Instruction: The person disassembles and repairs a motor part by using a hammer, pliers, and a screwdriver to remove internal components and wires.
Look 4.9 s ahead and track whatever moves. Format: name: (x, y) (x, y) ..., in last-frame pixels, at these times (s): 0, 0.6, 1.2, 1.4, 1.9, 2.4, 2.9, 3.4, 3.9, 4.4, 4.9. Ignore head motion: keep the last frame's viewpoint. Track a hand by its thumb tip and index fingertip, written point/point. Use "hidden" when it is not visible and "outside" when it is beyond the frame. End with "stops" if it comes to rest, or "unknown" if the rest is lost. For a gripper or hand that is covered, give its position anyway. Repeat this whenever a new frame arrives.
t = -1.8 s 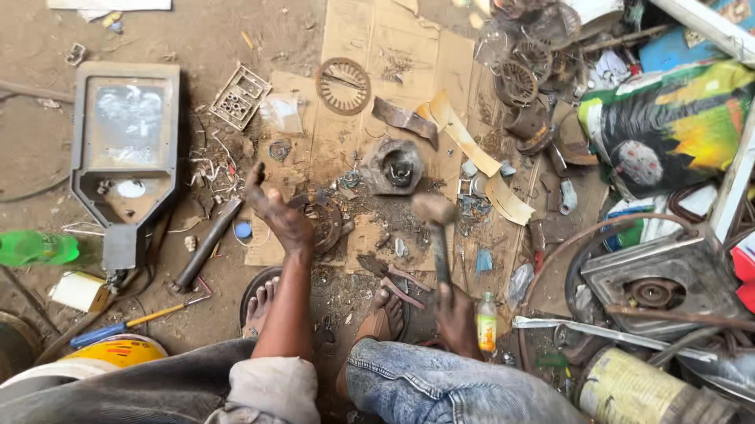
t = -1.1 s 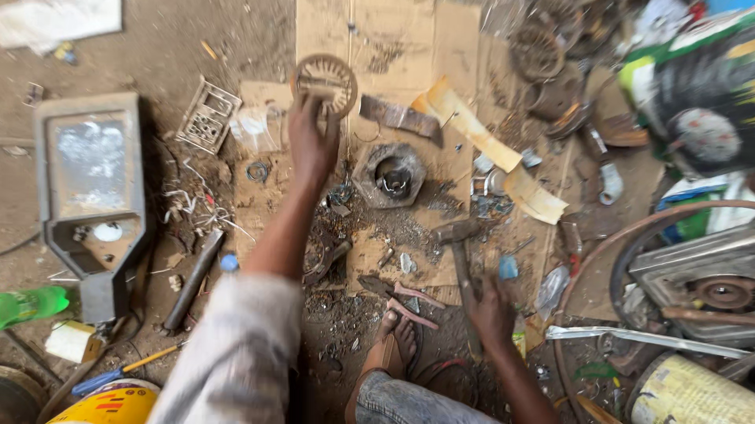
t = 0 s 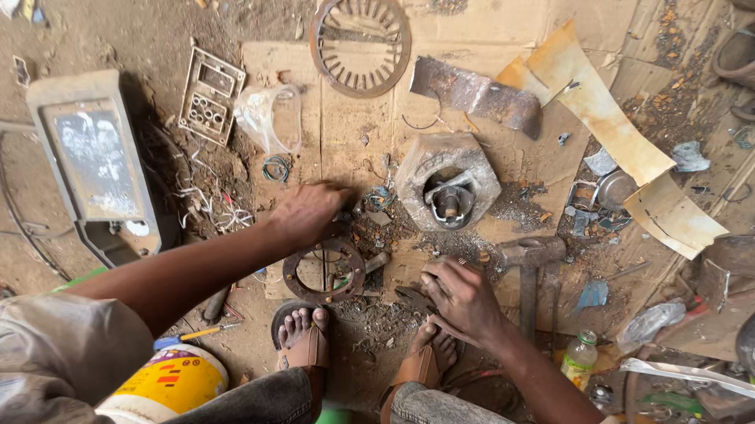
round metal motor part: (449, 203) (449, 203) (449, 203) (449, 203) (449, 203) (449, 203) (449, 203) (449, 203) (449, 203) (453, 205) (463, 227)
small metal scrap pieces: (346, 208) (329, 192) outside outside hidden hidden hidden hidden hidden hidden hidden
left hand: (339, 220)/(349, 206) (335, 208)/(345, 193) outside outside (264, 345)/(287, 324) (267, 330)/(274, 351) outside outside outside outside (342, 387)/(351, 369)
right hand: (426, 279)/(427, 273) (470, 318)/(470, 308) (520, 365)/(517, 353) (427, 294)/(418, 286) (394, 241)/(387, 229) (441, 298)/(435, 282) (487, 345)/(485, 326) (476, 352)/(477, 333) (422, 297)/(425, 281) (431, 215)/(472, 173) (442, 237)/(466, 204)

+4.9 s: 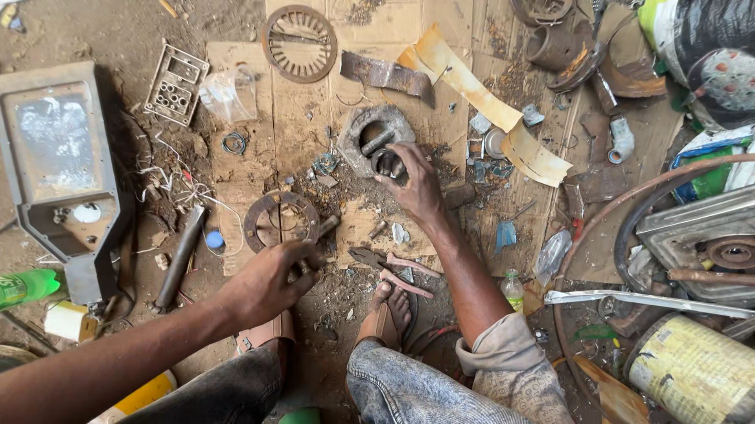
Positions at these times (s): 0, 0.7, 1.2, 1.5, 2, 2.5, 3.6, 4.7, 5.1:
short sledge hammer: (460, 212) (460, 212) (460, 212) (460, 212) (460, 212) (460, 212) (460, 212) (464, 221) (425, 179)
round metal motor part: (390, 165) (376, 269) (373, 272) (373, 275) (374, 276) (372, 278) (384, 150) (386, 162) (386, 162)
left hand: (310, 278)/(317, 269) (374, 307)/(371, 241) (376, 315)/(363, 245) (364, 309)/(363, 243) (356, 313)/(363, 238) (358, 307)/(367, 248) (323, 272)/(327, 218) (267, 237)/(266, 180) outside/(173, 423)
right hand: (377, 178)/(388, 144) (405, 294)/(380, 235) (397, 292)/(380, 243) (386, 292)/(382, 245) (381, 301)/(386, 246) (376, 299)/(380, 253) (378, 171)/(398, 133) (465, 245)/(487, 230) (433, 221)/(432, 218)

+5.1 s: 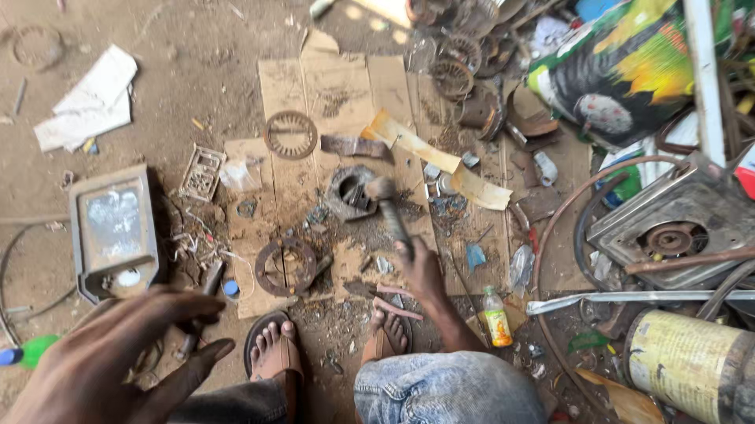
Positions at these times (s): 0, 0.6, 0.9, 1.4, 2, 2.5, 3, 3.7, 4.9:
short sledge hammer: (390, 216) (596, 188) (388, 229) (421, 232) hidden hidden hidden hidden (392, 220)
left hand: (215, 352)/(212, 308) (176, 329)/(160, 274) (186, 309)/(169, 260) (207, 317)/(199, 280) (221, 304)/(207, 274) (212, 317)/(200, 269) (208, 324)/(199, 271) (211, 322)/(199, 280) (179, 323)/(166, 285)
right hand: (401, 246)/(403, 246) (537, 213)/(525, 207) (405, 250)/(411, 256) (437, 256)/(441, 257) (372, 220)/(381, 188) (354, 205)/(365, 171) (361, 206)/(369, 180) (363, 211)/(383, 174) (413, 241)/(415, 249)

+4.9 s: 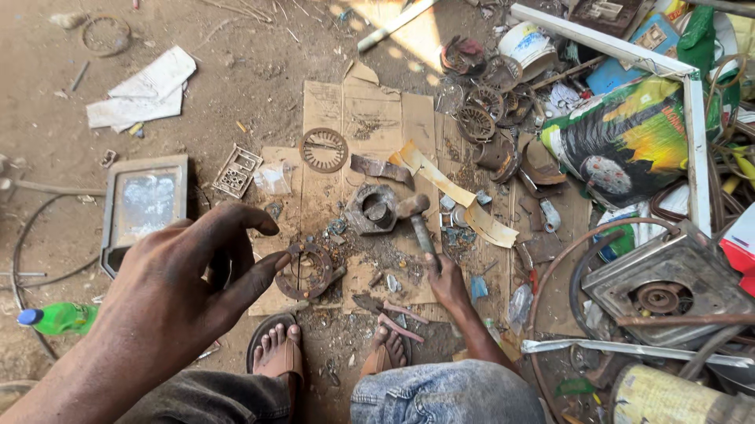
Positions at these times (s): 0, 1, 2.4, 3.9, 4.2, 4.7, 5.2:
short sledge hammer: (421, 230) (462, 200) (453, 222) (434, 249) (427, 259) stops
small broken metal fragment: hidden hidden hidden (352, 207) (374, 209) (324, 257) outside
left hand: (274, 265)/(264, 234) (260, 241)/(251, 204) (271, 237)/(262, 200) (269, 244)/(253, 200) (293, 254)/(284, 224) (304, 273)/(309, 294) outside
right hand: (428, 257)/(427, 265) (471, 241)/(465, 259) (451, 246)/(447, 248) (439, 271)/(449, 270) (374, 252)/(367, 237) (352, 263)/(354, 243) (380, 205)/(383, 198)

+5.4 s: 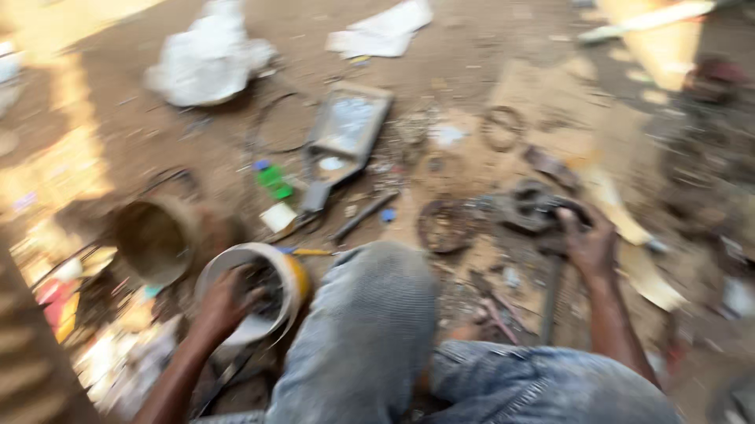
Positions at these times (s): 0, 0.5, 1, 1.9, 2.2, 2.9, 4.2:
pink-handled pliers: (493, 302) (493, 302) (493, 302) (493, 302) (493, 302) (506, 298) outside
round metal motor part: (566, 213) (751, 399) outside outside (727, 319) (721, 298) (713, 314)
left hand: (261, 293)/(249, 269) (586, 357)/(595, 282) (645, 397)/(623, 345) (651, 419)/(642, 322) (638, 319)/(627, 289) (604, 209)/(658, 241) (600, 198)/(629, 253)
right hand: (562, 211)/(566, 202) (687, 350)/(654, 315) (672, 370)/(697, 350) (634, 362)/(667, 349) (672, 311)/(681, 300) (507, 313)/(508, 302) (666, 342)/(700, 319)

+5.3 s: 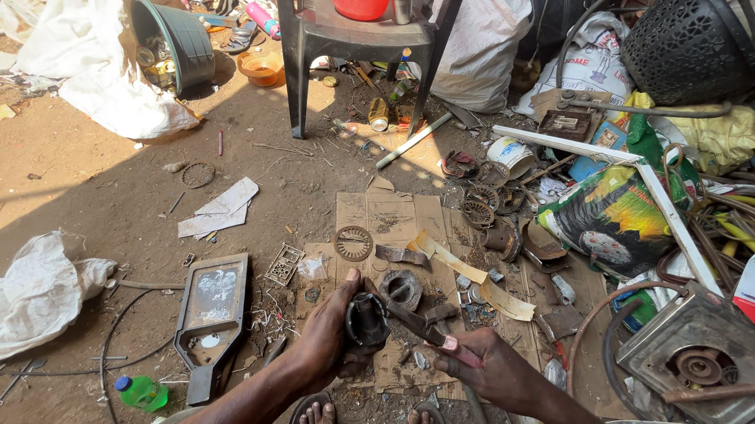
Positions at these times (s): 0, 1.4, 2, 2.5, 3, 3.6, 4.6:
pink-handled pliers: (434, 336) (426, 295) (421, 342) (410, 376) stops
round metal motor part: (367, 320) (369, 313) (367, 292) (381, 308) (357, 301) (347, 322) (354, 352)
long thin screwdriver: hidden hidden (478, 335) (468, 263) (460, 197) (425, 320) (433, 356)
left hand: (350, 274)/(374, 313) (396, 318)/(367, 308) (379, 285)/(384, 277) (361, 254)/(395, 275) (336, 243)/(382, 282) (321, 270)/(373, 311) (360, 299)/(375, 337)
right hand: (436, 362)/(456, 371) (439, 339)/(447, 323) (421, 362)/(430, 361) (475, 338)/(487, 336) (485, 222)/(476, 206) (474, 336)/(451, 313) (459, 360)/(449, 352)

